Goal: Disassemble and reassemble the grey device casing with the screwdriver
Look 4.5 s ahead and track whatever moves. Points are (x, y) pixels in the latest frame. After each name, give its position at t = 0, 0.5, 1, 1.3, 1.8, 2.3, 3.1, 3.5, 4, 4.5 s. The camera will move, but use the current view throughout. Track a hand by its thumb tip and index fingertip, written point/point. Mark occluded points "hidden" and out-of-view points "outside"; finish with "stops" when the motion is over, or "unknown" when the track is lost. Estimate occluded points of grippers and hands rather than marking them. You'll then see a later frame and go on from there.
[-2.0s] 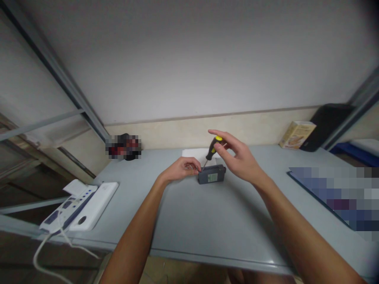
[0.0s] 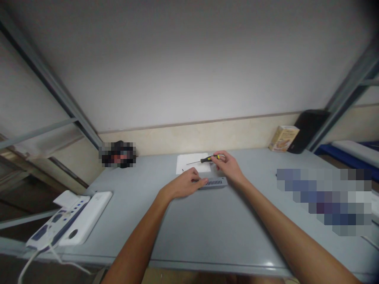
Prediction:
black and yellow screwdriver: (206, 159) (202, 165) (203, 161) (204, 160) (204, 160) (205, 159) (205, 160) (206, 160) (206, 160) (212, 154)
left hand: (209, 181)/(203, 189) (178, 165)/(180, 167) (182, 167)/(184, 167) (184, 166)/(185, 165) (183, 165)/(184, 165) (183, 164)/(184, 165) (184, 166)/(185, 166) (185, 167)/(186, 167) (185, 168)/(187, 169) (194, 168)/(196, 165)
right hand: (211, 157)/(213, 156) (208, 163)/(210, 162) (209, 159)/(211, 159) (210, 158)/(212, 158) (212, 157)/(213, 157) (212, 157)/(213, 157) (213, 156)/(214, 156) (214, 155)/(215, 157) (213, 155)/(215, 157) (220, 149)/(219, 143)

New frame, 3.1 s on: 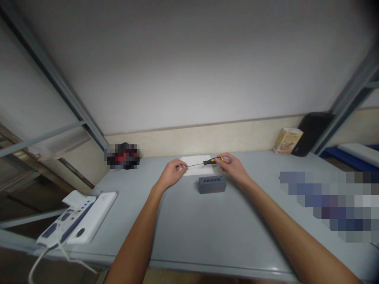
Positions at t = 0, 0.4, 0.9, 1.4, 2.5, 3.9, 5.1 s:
black and yellow screwdriver: (208, 162) (208, 162) (209, 162) (215, 156) (237, 157) (206, 164) (208, 163)
left hand: (187, 168)/(188, 168) (188, 169)/(189, 169) (188, 170)/(190, 170) (196, 170)/(199, 167) (217, 186)/(221, 178) (182, 167)/(185, 167) (188, 170)/(189, 171)
right hand: (215, 158)/(217, 159) (216, 158)/(218, 159) (216, 157)/(218, 159) (223, 151)/(222, 145) (245, 144)/(242, 140) (212, 164)/(210, 161) (215, 159)/(213, 158)

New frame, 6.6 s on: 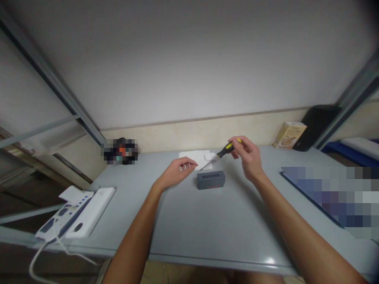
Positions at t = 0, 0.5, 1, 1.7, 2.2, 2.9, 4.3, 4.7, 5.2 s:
black and yellow screwdriver: (222, 153) (219, 156) (210, 157) (213, 156) (238, 147) (239, 150) (233, 151) stops
left hand: (195, 166)/(198, 167) (200, 174)/(202, 174) (202, 177)/(201, 175) (201, 175)/(201, 175) (202, 185)/(204, 172) (211, 177)/(212, 170) (220, 181)/(221, 175) stops
right hand: (233, 141)/(229, 142) (227, 145)/(225, 145) (220, 150)/(213, 138) (216, 149)/(218, 139) (249, 134)/(247, 138) (248, 138)/(245, 132) (238, 141)/(237, 135) (235, 142)/(236, 132) (239, 139)/(236, 128)

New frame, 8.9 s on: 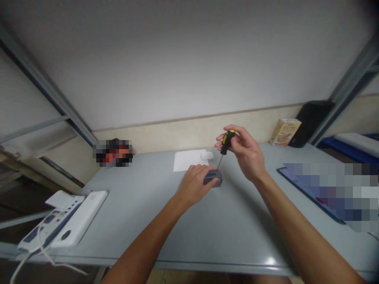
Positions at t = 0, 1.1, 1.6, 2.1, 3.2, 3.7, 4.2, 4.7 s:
right hand: (231, 137)/(225, 128) (226, 141)/(226, 127) (233, 136)/(228, 129) (236, 134)/(230, 130) (235, 134)/(231, 128) (234, 135)/(235, 129) (238, 134)/(233, 127) (234, 137)/(234, 127)

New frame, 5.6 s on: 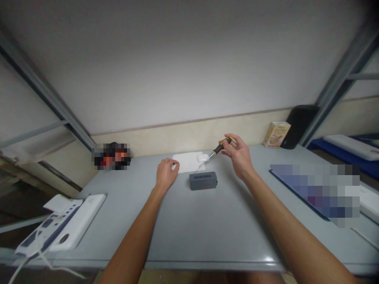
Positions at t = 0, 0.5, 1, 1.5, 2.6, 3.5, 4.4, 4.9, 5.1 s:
black and yellow screwdriver: (217, 150) (206, 155) (207, 155) (207, 155) (207, 155) (216, 148) (226, 155) (202, 177) hidden
left hand: (177, 164)/(179, 164) (188, 167)/(191, 169) (193, 176)/(194, 175) (192, 177)/(194, 174) (192, 177)/(194, 174) (175, 165)/(177, 166) (202, 177)/(204, 179) (199, 185)/(203, 177) (196, 182)/(200, 179)
right hand: (222, 141)/(225, 136) (211, 149)/(213, 140) (210, 149)/(212, 141) (210, 148)/(213, 141) (211, 148)/(214, 140) (220, 142)/(226, 138) (229, 137)/(229, 139) (200, 165)/(198, 166) (192, 187)/(186, 187)

